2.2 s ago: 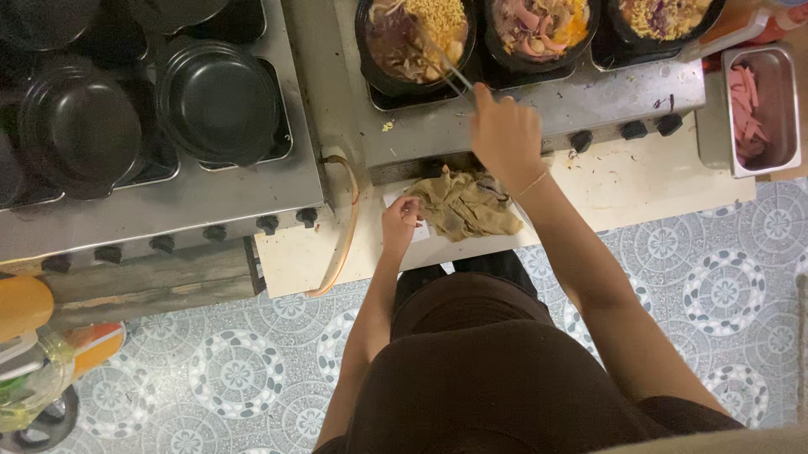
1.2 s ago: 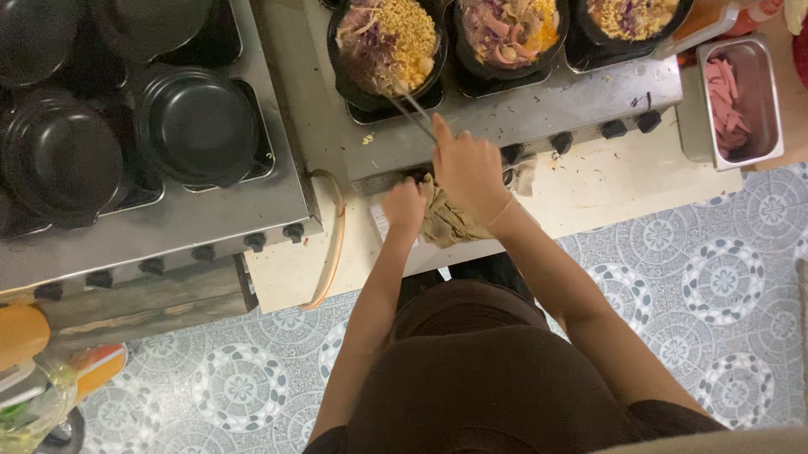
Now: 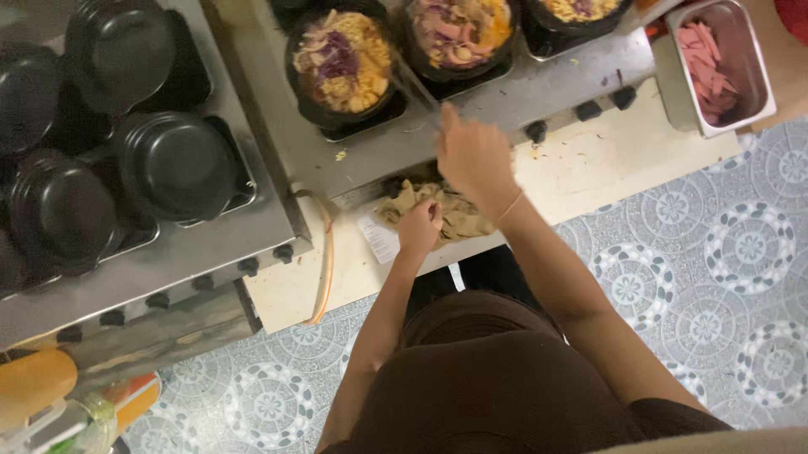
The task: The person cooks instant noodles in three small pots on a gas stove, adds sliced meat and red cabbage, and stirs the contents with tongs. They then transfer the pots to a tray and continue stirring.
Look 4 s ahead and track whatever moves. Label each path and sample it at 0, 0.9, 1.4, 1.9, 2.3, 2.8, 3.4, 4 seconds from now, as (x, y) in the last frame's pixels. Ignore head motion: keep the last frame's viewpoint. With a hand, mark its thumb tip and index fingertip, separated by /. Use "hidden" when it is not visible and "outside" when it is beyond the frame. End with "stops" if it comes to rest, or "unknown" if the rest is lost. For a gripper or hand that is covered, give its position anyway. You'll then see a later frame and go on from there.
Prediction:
long metal tongs: (419, 91) outside (687, 39) (650, 67) (631, 51) (634, 67) stops
metal pot gripper: hidden (492, 194) (492, 194) (492, 194) (492, 194) (492, 194) (496, 194) (537, 163)
left hand: (441, 205)/(438, 209) (572, 135)/(551, 135) (569, 108)/(568, 124) (554, 128)/(545, 139) (555, 168)/(549, 168) (480, 201)/(472, 206) (499, 195)/(484, 205) (536, 178)/(522, 175)
right hand: (439, 135)/(448, 109) (625, 25)/(627, 10) (668, 106)/(681, 72) (624, 131)/(640, 106) (588, 104)/(618, 66) (595, 154)/(602, 141) (552, 229)/(545, 222) (526, 193)/(515, 174)

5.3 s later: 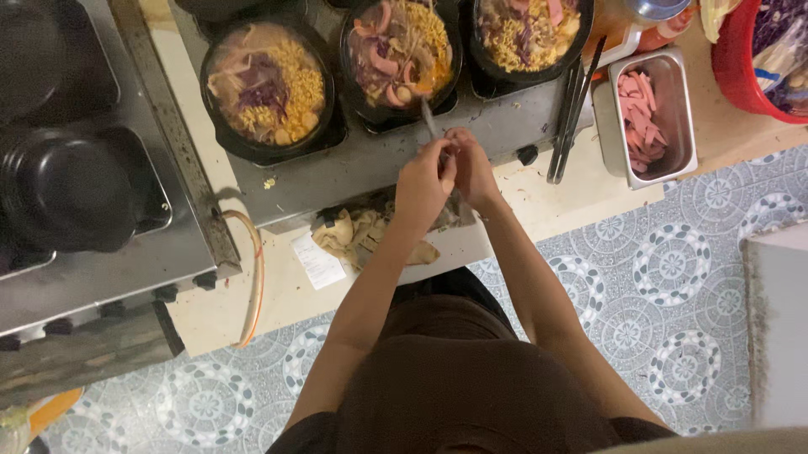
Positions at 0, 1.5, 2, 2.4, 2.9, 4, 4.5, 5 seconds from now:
metal pot gripper: (433, 129) (581, 290) (746, 410) outside outside outside outside outside
black noodle pot with sausage and orange sauce: (400, 53) (622, 222) outside outside outside outside outside outside
left hand: (456, 159)/(447, 139) (507, 298)/(499, 296) (665, 412)/(656, 409) (779, 392)/(770, 388) outside outside outside outside
right hand: (459, 140)/(448, 138) (551, 310)/(543, 289) (689, 404)/(688, 387) (783, 406)/(783, 396) outside outside outside outside

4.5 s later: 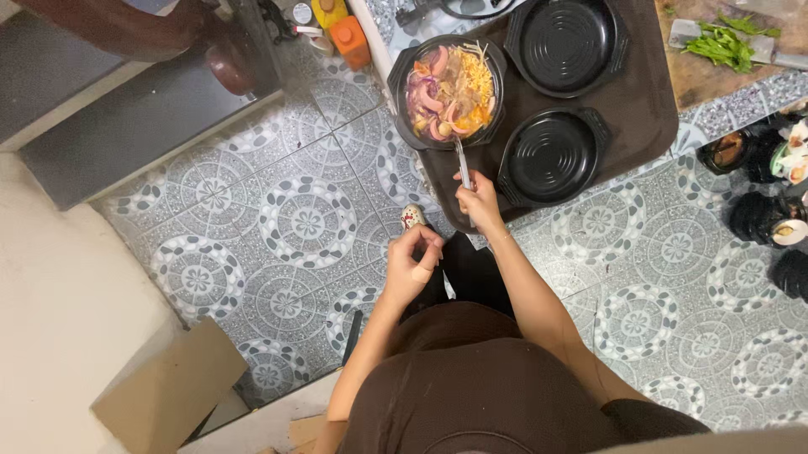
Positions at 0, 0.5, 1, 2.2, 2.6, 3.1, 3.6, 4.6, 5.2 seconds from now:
metal pot gripper: (463, 169) (477, 161) (458, 141) outside outside outside outside outside outside
black noodle pot with sausage and orange sauce: (449, 92) (460, 76) stops
left hand: (438, 241)/(437, 245) (454, 245)/(453, 250) (484, 293)/(487, 295) outside outside outside outside outside outside
right hand: (455, 188)/(452, 172) (475, 177)/(461, 149) (462, 158)/(443, 145) outside outside outside outside outside outside

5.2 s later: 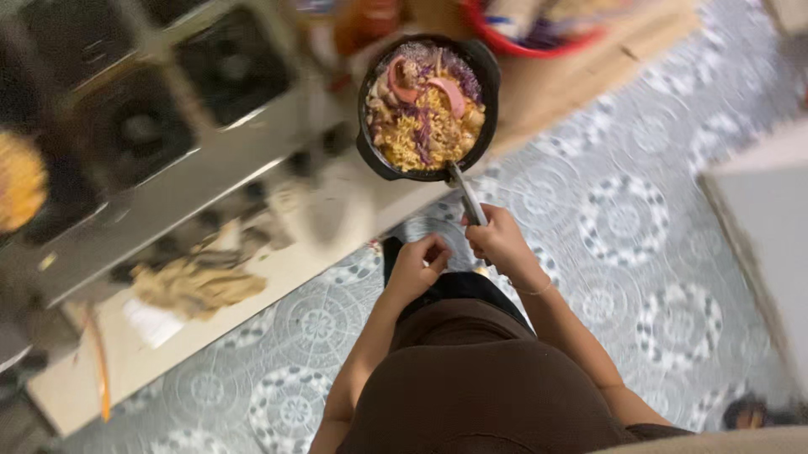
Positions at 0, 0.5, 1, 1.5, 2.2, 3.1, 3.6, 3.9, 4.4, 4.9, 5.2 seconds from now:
metal pot gripper: (468, 199) (686, 281) outside outside outside outside outside (750, 131) (454, 201) (245, 206) (160, 196)
black noodle pot with sausage and cabbage: (427, 107) (779, 216) outside outside outside outside outside outside hidden hidden hidden
left hand: (449, 253)/(443, 255) (632, 318)/(620, 317) (802, 286)/(788, 283) outside outside outside outside outside (566, 309)/(567, 307) (351, 372)/(359, 372) (208, 405)/(217, 409)
right hand: (468, 232)/(463, 224) (666, 302)/(663, 296) (806, 303)/(807, 300) outside outside outside outside (764, 164)/(741, 151) (485, 211)/(456, 213) (251, 216)/(236, 209) (168, 214)/(156, 200)

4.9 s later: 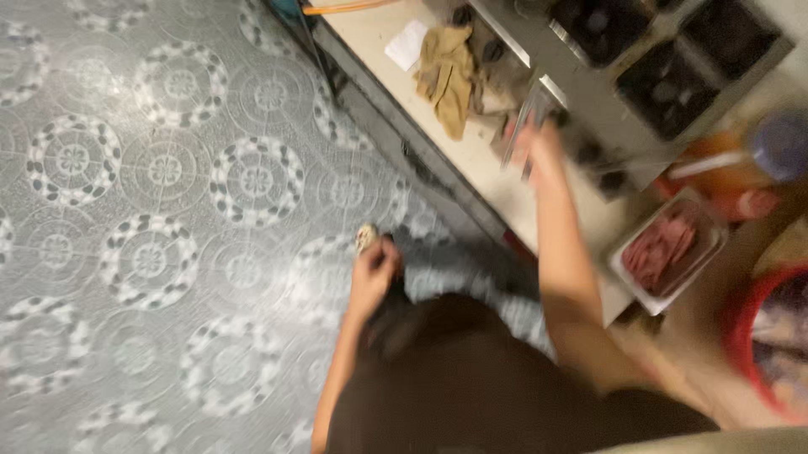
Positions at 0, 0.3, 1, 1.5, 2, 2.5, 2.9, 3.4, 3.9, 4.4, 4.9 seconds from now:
metal pot gripper: (528, 126) (525, 52) (527, 15) (509, 10) (477, 79) (430, 306) outside outside outside outside outside
black noodle pot with meat and red cabbage: hidden outside outside outside outside (511, 284) outside outside outside outside outside
left hand: (396, 244)/(395, 252) (353, 114)/(349, 123) (388, 7)/(384, 15) outside outside (418, 202)/(412, 201) (436, 374)/(429, 370) outside outside outside outside
right hand: (520, 132)/(521, 118) (512, 60)/(517, 48) (515, 20)/(519, 37) (495, 17)/(492, 27) (455, 81)/(459, 87) (405, 303)/(409, 301) outside outside outside outside outside

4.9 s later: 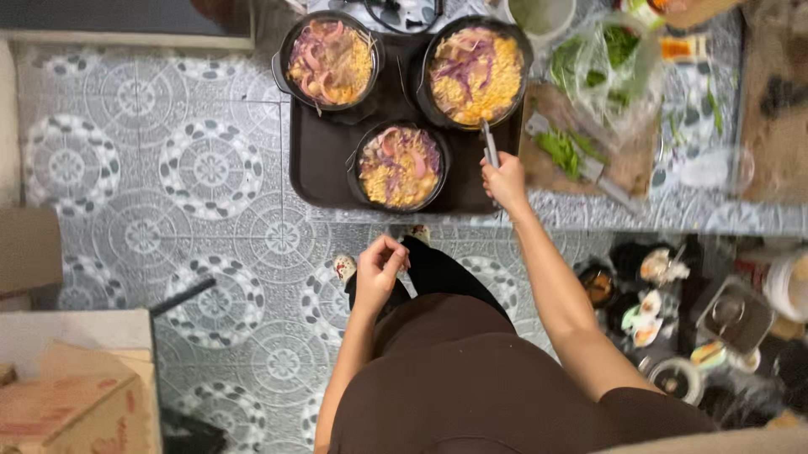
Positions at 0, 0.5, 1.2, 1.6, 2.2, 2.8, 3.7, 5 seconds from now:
long metal tongs: hidden hidden hidden hidden hidden hidden outside (419, 390)
metal pot gripper: (490, 148) (465, 130) (473, 140) (467, 124) (144, 450) outside outside hidden
black noodle pot with meat and red cabbage: (475, 74) (447, 64) (444, 57) (444, 57) hidden hidden hidden hidden
left hand: (402, 251)/(401, 257) (406, 234)/(408, 241) (419, 231)/(420, 238) (383, 262)/(386, 268) outside outside outside (328, 418)/(337, 406)
right hand: (482, 162)/(480, 162) (457, 136)/(456, 140) (466, 143)/(455, 138) (457, 141)/(450, 135) (170, 446)/outside outside outside (438, 385)/(449, 370)

